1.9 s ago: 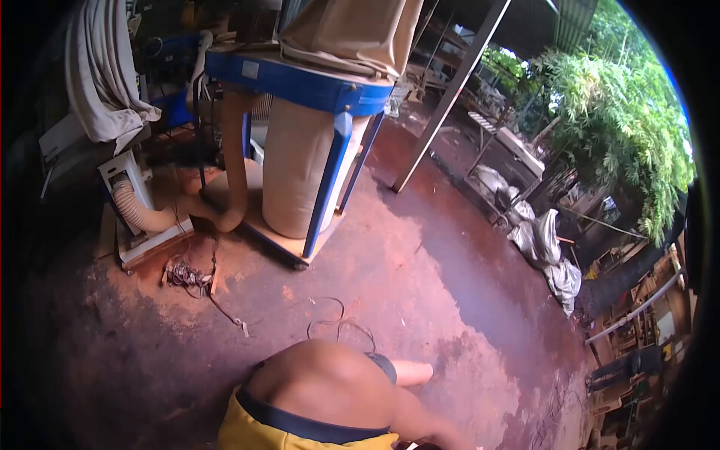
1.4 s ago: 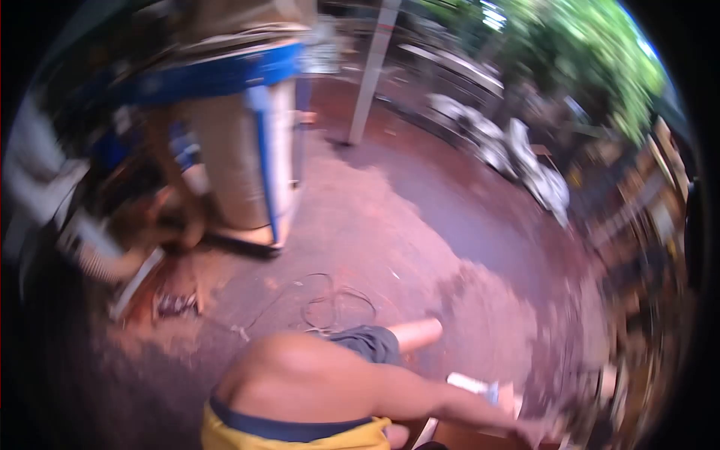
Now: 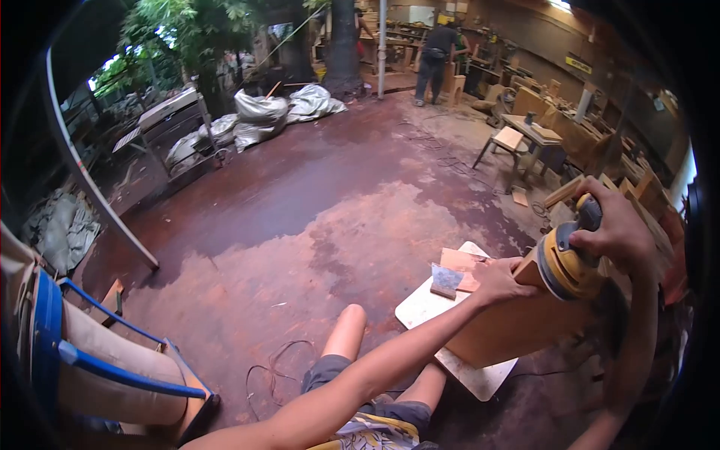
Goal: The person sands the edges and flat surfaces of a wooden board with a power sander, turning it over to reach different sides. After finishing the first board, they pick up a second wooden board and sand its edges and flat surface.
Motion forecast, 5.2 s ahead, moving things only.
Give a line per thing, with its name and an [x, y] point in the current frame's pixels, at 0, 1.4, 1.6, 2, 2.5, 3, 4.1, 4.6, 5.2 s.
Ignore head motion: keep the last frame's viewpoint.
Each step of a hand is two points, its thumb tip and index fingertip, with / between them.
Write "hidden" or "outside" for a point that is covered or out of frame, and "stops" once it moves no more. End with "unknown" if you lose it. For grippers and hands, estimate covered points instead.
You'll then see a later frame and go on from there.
thick wooden board: [520, 324] [533, 317] [531, 317] [531, 316] [532, 315] [532, 317] [535, 310] stops
yellow orbital power sander: [571, 259] [605, 277] [613, 288] [612, 290] [609, 286] [611, 288] [589, 266] [568, 241] [575, 257]
right hand: [579, 238]/[585, 199] [605, 262]/[618, 229] [612, 275]/[627, 240] [613, 276]/[631, 237] [609, 271]/[626, 232] [613, 272]/[632, 235] [590, 248]/[608, 215] [568, 216]/[588, 170] [576, 237]/[595, 192]

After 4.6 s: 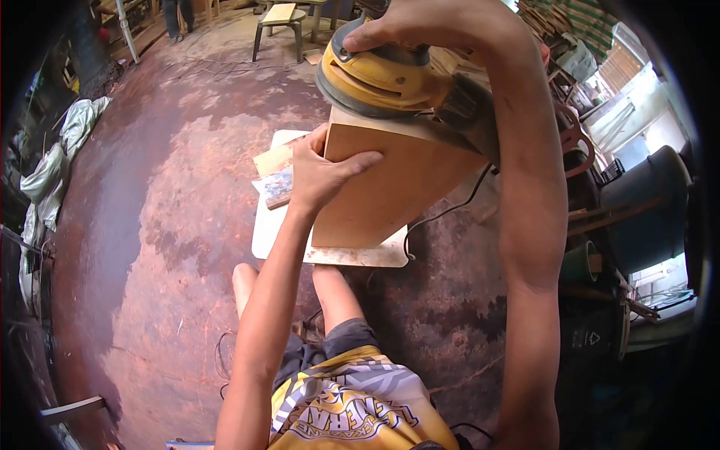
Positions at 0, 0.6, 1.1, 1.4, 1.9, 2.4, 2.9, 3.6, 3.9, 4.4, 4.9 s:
thick wooden board: [382, 180] [381, 181] [376, 185] [371, 189] [371, 193] [368, 195] [371, 181] [373, 185] [375, 186] [389, 180] [393, 178]
yellow orbital power sander: [380, 70] [406, 87] [443, 113] [393, 103] [394, 105] [402, 106] [462, 127] [440, 115] [413, 104] [437, 96] [492, 118]
right hand: [358, 34]/outside [390, 57]/outside [432, 106]/[445, 38] [382, 91]/[387, 19] [371, 91]/[393, 25] [383, 90]/[395, 22] [455, 101]/[460, 52] [435, 106]/[441, 36] [410, 93]/[412, 30] [429, 74]/outside [497, 96]/[496, 37]

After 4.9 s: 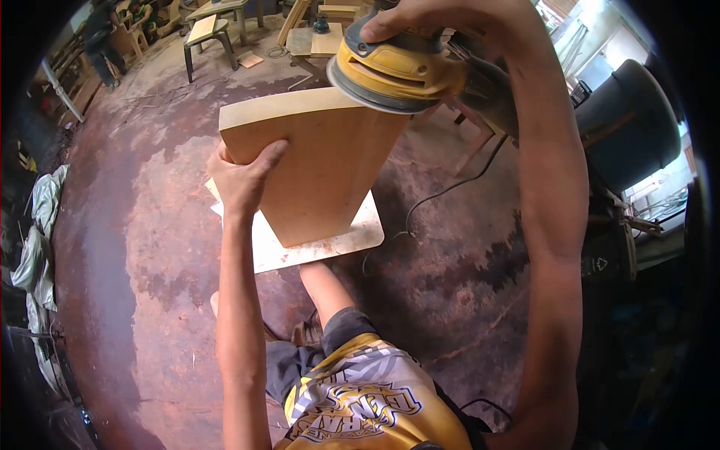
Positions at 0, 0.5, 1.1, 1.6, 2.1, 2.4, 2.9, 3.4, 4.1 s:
yellow orbital power sander: [394, 65] [389, 60] [393, 59] [389, 56] [382, 59] [389, 61] [384, 61] [378, 59] [386, 56]
right hand: [384, 38]/outside [371, 38]/outside [374, 35]/outside [375, 35]/outside [363, 39]/outside [370, 34]/outside [366, 38]/outside [355, 31]/outside [367, 31]/outside

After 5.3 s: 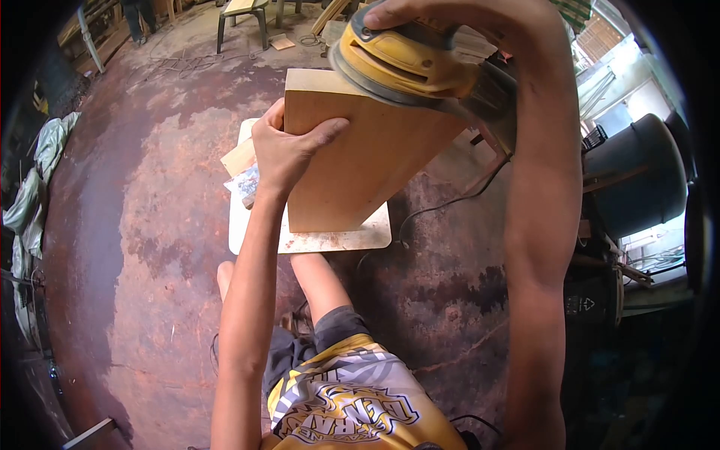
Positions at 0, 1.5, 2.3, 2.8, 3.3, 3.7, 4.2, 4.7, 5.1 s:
thick wooden board: [358, 152] [353, 154] [351, 157] [346, 159] [358, 156] [362, 157] [361, 160] [358, 170] [372, 168]
yellow orbital power sander: [403, 58] [363, 49] [330, 49] [310, 42] [397, 57] [461, 76] [462, 80] [526, 230] [494, 280]
left hand: [342, 119]/[323, 103] [346, 119]/[323, 105] [345, 119]/[323, 105] [344, 121]/[325, 106] [343, 123]/[324, 108] [339, 122]/[324, 106] [337, 126]/[324, 109] [327, 157]/[315, 141] [379, 169]/[342, 147]
right hand: [384, 25]/outside [342, 25]/outside [299, 18]/outside [270, 21]/outside [372, 21]/outside [455, 46]/outside [454, 45]/outside [521, 215]/[525, 176] [498, 279]/[503, 245]

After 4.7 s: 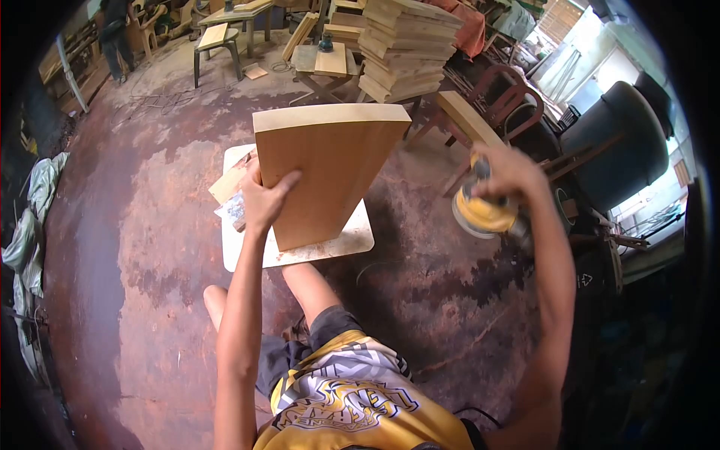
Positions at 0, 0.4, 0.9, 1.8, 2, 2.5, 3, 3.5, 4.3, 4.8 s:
thick wooden board: [323, 174] [332, 170] [279, 243] [281, 248] [281, 250] [281, 251] [280, 251] [278, 252] [278, 253] [272, 251]
yellow orbital power sander: [486, 205] [468, 258] [411, 206] [377, 205] [377, 206] [376, 204] [393, 217] [369, 213] [331, 215] [310, 213]
left hand: [295, 167]/[285, 156] [337, 169]/[305, 156] [343, 238]/[326, 218] [314, 241]/[300, 225] [312, 241]/[300, 225] [312, 241]/[300, 225] [312, 239]/[299, 225] [311, 241]/[298, 227] [254, 249]/[236, 224] [219, 261]/[194, 249]
right hand: [478, 192]/[477, 157] [472, 257]/[471, 225] [420, 205]/[414, 168] [371, 201]/[372, 171] [371, 199]/[374, 168] [370, 199]/[373, 167] [390, 212]/[391, 184] [365, 208]/[367, 177] [328, 210]/[326, 180] [304, 211]/[300, 177]

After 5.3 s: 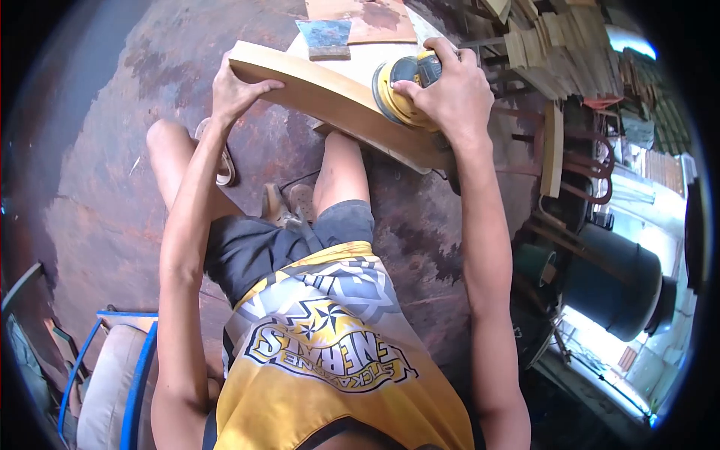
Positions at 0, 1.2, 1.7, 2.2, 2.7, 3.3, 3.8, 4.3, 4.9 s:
thick wooden board: [340, 103] [363, 98] [365, 104] [361, 105] [372, 106] [406, 110] [400, 114] [395, 114] [385, 112]
yellow orbital power sander: [409, 90] [360, 65] [327, 60] [312, 60] [325, 52] [383, 69] [441, 100] [419, 79] [387, 63]
left hand: [282, 79]/[248, 48] [324, 84]/[299, 51] [321, 79]/[300, 51] [316, 76]/[299, 51] [316, 88]/[300, 63] [291, 77]/[297, 49] [295, 70]/[295, 52] [312, 78]/[300, 58] [310, 78]/[297, 55]
right hand: [404, 81]/[429, 43] [360, 58]/[374, 16] [330, 49]/[332, 8] [313, 47]/[318, 7] [329, 48]/[336, 3] [372, 46]/[384, 21] [424, 87]/[440, 46] [416, 62]/[430, 21] [385, 46]/[405, 9]

